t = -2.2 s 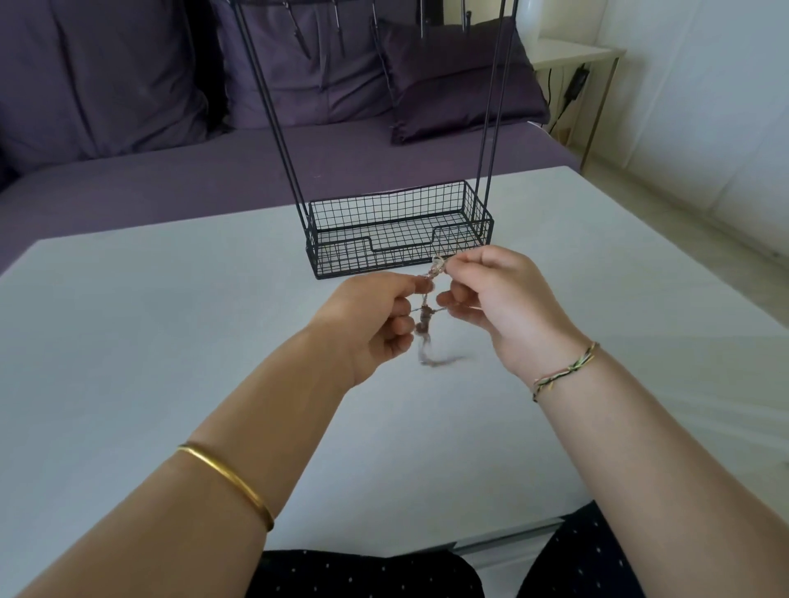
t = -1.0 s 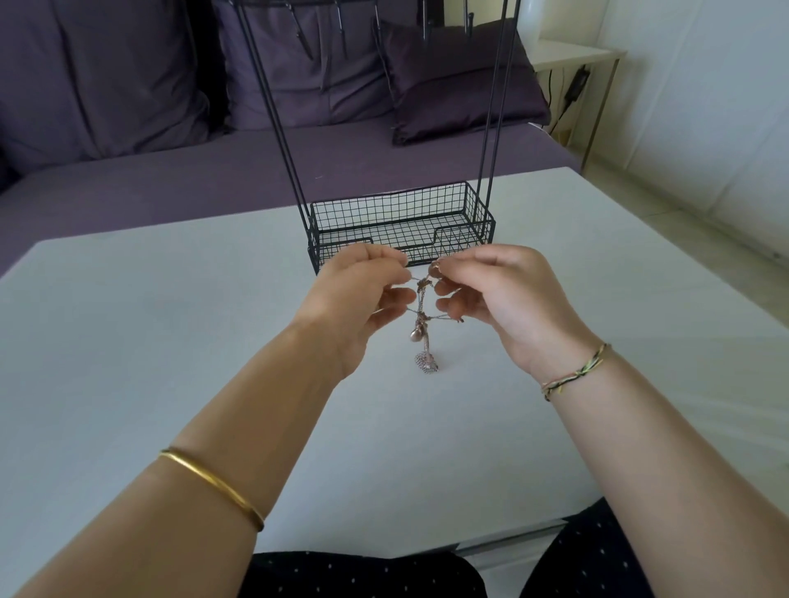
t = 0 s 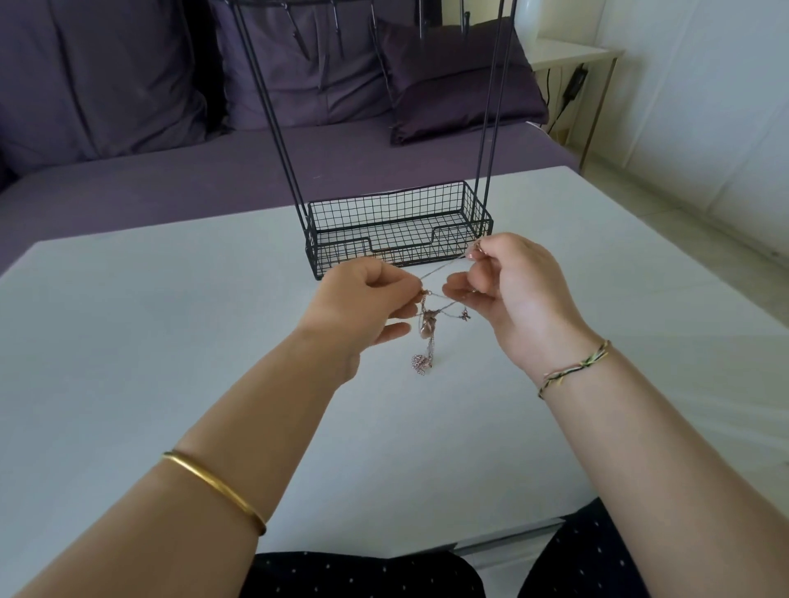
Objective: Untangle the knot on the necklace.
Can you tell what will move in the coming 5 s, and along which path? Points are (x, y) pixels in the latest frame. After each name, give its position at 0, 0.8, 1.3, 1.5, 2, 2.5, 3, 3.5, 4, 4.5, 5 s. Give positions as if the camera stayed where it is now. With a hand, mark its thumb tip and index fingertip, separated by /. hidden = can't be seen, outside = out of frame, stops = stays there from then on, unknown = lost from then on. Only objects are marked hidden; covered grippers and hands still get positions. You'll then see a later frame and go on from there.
tangled metal chain necklace with pendants: (428, 318) (424, 321) (418, 322) (418, 320) (410, 313) (421, 316) (428, 318) (427, 326) (407, 322) (416, 315) (391, 319)
left hand: (416, 285)/(419, 291) (417, 277)/(421, 272) (409, 273)/(393, 266) (408, 272)/(394, 264) (394, 274)/(402, 261) (422, 280)/(426, 282) (415, 270)/(426, 273) (403, 305)/(415, 297) (382, 297)/(402, 298) (367, 298)/(383, 300) (314, 268)/(331, 255)
right hand: (478, 250)/(470, 254) (444, 255)/(441, 261) (404, 291)/(421, 291) (410, 285)/(424, 296) (429, 274)/(422, 296) (443, 259)/(432, 280) (434, 269)/(423, 289) (463, 252)/(455, 260) (461, 245)/(463, 256) (480, 222)/(483, 220) (455, 296)/(466, 288)

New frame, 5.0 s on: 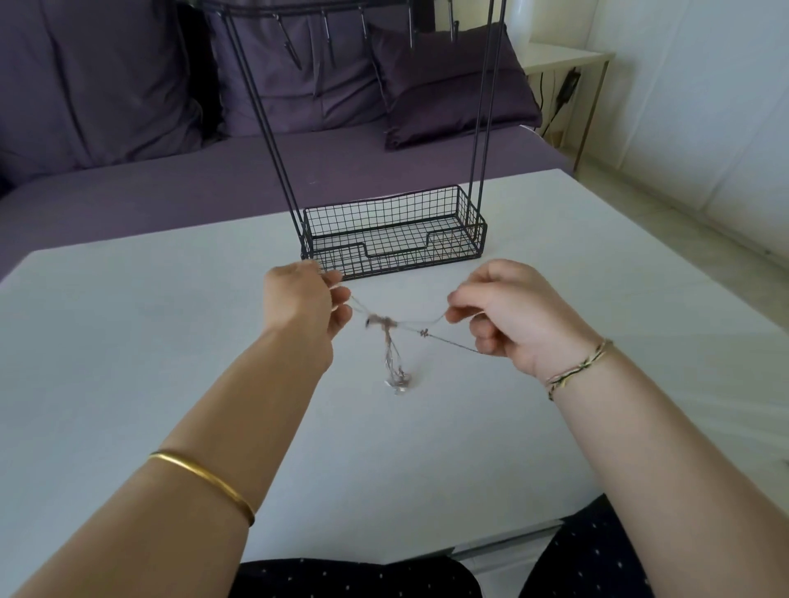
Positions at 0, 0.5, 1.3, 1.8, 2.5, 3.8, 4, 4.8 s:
tangled metal chain necklace with pendants: (386, 324) (416, 330) (424, 313) (425, 322) (408, 323) (404, 326) (409, 328) (417, 324)
left hand: (309, 274)/(325, 261) (366, 290)/(375, 289) (393, 295)/(405, 303) (375, 271)/(410, 299) (371, 259)/(407, 301) (405, 279)/(405, 301) (407, 276)/(401, 305) (394, 296)/(396, 303)
right hand: (449, 300)/(459, 293) (453, 270)/(445, 283) (470, 269)/(465, 285) (427, 305)/(426, 324) (431, 324)/(411, 314) (419, 290)/(412, 298) (402, 300)/(405, 306) (419, 297)/(417, 305)

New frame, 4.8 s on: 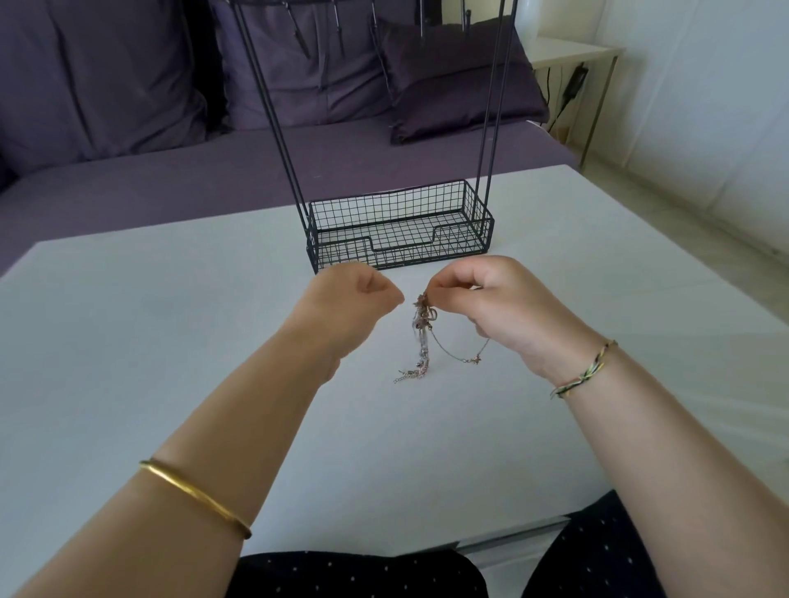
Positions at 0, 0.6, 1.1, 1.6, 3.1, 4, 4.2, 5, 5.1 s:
left hand: (401, 289)/(403, 297) (421, 286)/(420, 294) (419, 295)/(419, 301) (413, 292)/(409, 301) (412, 290)/(405, 286) (417, 294)/(417, 303) (417, 288)/(419, 295) (420, 295)/(420, 296) (423, 299)/(419, 303)
right hand: (427, 290)/(425, 299) (427, 287)/(425, 302) (422, 288)/(432, 303) (427, 289)/(424, 297) (429, 300)/(429, 300) (437, 285)/(435, 303) (441, 282)/(441, 296) (441, 289)/(431, 297) (438, 286)/(422, 283)

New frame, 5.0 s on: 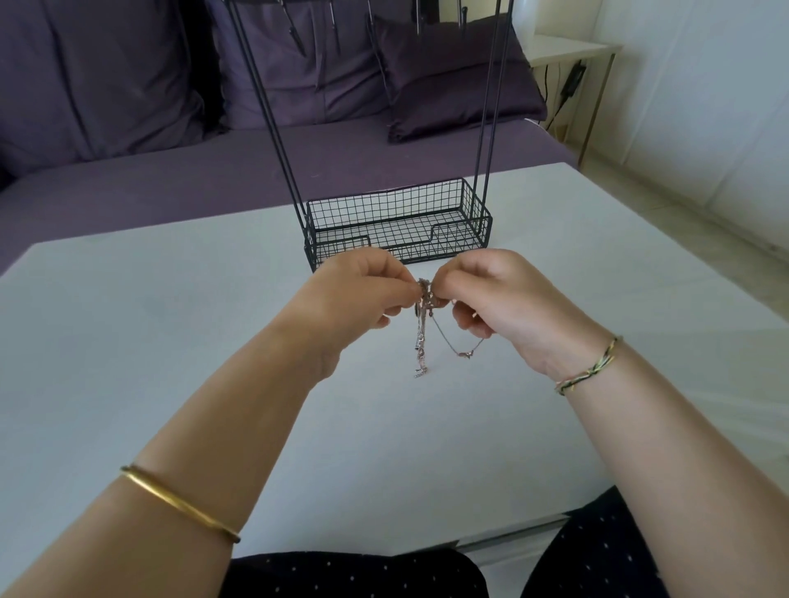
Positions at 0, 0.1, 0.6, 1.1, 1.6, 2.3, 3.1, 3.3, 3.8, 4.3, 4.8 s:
tangled metal chain necklace with pendants: (424, 308) (426, 318) (422, 323) (421, 314) (420, 319) (427, 328) (420, 318) (424, 326) (413, 339) (405, 340) (403, 333)
left hand: (418, 293)/(418, 294) (421, 298)/(417, 302) (417, 303)/(412, 302) (409, 290)/(407, 284) (411, 285)/(412, 284) (431, 289)/(420, 299) (416, 292)/(425, 278) (418, 293)/(435, 291) (422, 317)/(427, 322) (417, 312)/(420, 313) (406, 305)/(409, 308)
right hand: (439, 287)/(429, 295) (436, 284)/(420, 281) (425, 300)/(423, 303) (437, 289)/(432, 297) (440, 282)/(429, 285) (435, 287)/(431, 300) (446, 280)/(452, 267) (450, 284)/(451, 267) (449, 302)/(423, 286) (434, 315)/(434, 318) (434, 313)/(445, 315)

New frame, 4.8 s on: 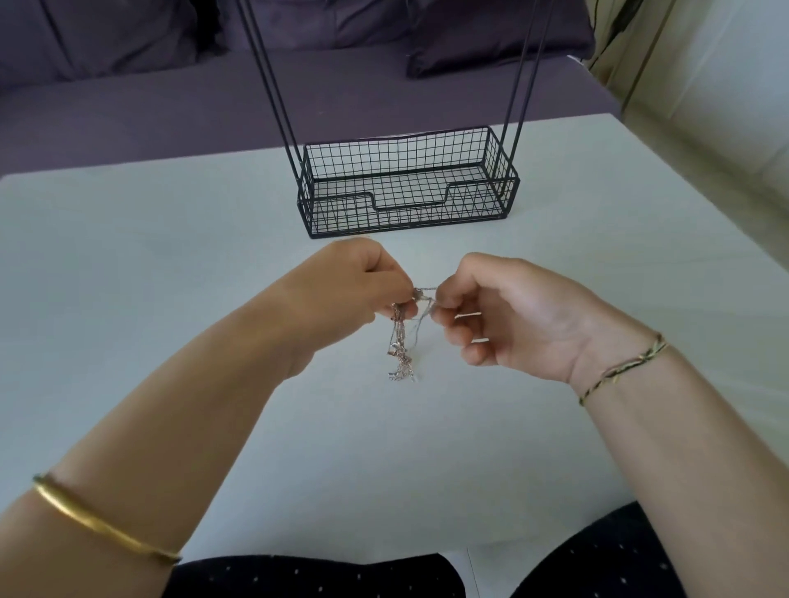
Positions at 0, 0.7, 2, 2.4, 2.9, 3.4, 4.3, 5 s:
tangled metal chain necklace with pendants: (402, 319) (399, 315) (405, 300) (413, 293) (416, 289) (404, 288) (383, 276) (421, 290)
left hand: (408, 286)/(411, 290) (407, 268)/(401, 273) (395, 272)/(417, 252) (411, 278)/(423, 266) (375, 252)/(412, 266) (402, 261)/(404, 275) (361, 261)/(362, 263) (343, 297)/(360, 312)
right hand: (441, 298)/(454, 304) (446, 266)/(431, 265) (434, 259)/(420, 254) (443, 255)/(437, 237) (452, 256)/(446, 237) (448, 266)/(434, 246) (455, 270)/(457, 273) (496, 197)/(510, 234)

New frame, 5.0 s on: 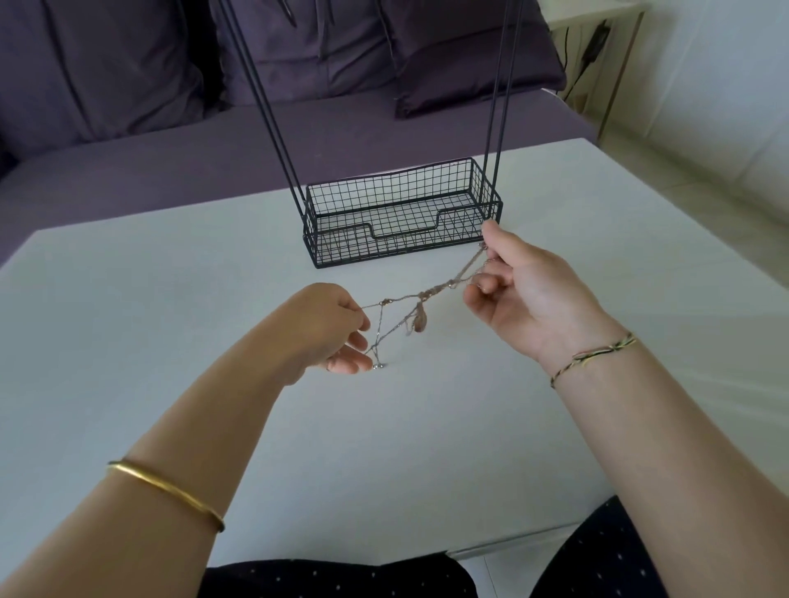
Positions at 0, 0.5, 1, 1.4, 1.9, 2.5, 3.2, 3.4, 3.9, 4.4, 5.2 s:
tangled metal chain necklace with pendants: (419, 306) (422, 303) (429, 308) (405, 298) (397, 285) (417, 288) (408, 304) (405, 311) (408, 313) (414, 312) (404, 296)
left hand: (349, 318)/(365, 330) (388, 329)/(385, 325) (398, 319)/(404, 332) (363, 284)/(378, 293) (339, 261)/(358, 266) (416, 290)/(411, 290) (399, 276)/(407, 292) (401, 278)/(407, 296) (398, 274)/(403, 295) (434, 282)/(417, 285) (398, 281)/(397, 286)
right hand: (478, 220)/(493, 250) (465, 229)/(461, 232) (466, 245)/(457, 230) (480, 268)/(472, 253) (446, 273)/(444, 271) (455, 238)/(448, 240) (423, 276)/(405, 272) (415, 284)/(401, 280) (417, 274)/(419, 285) (422, 273)/(421, 281) (432, 275)/(419, 271)

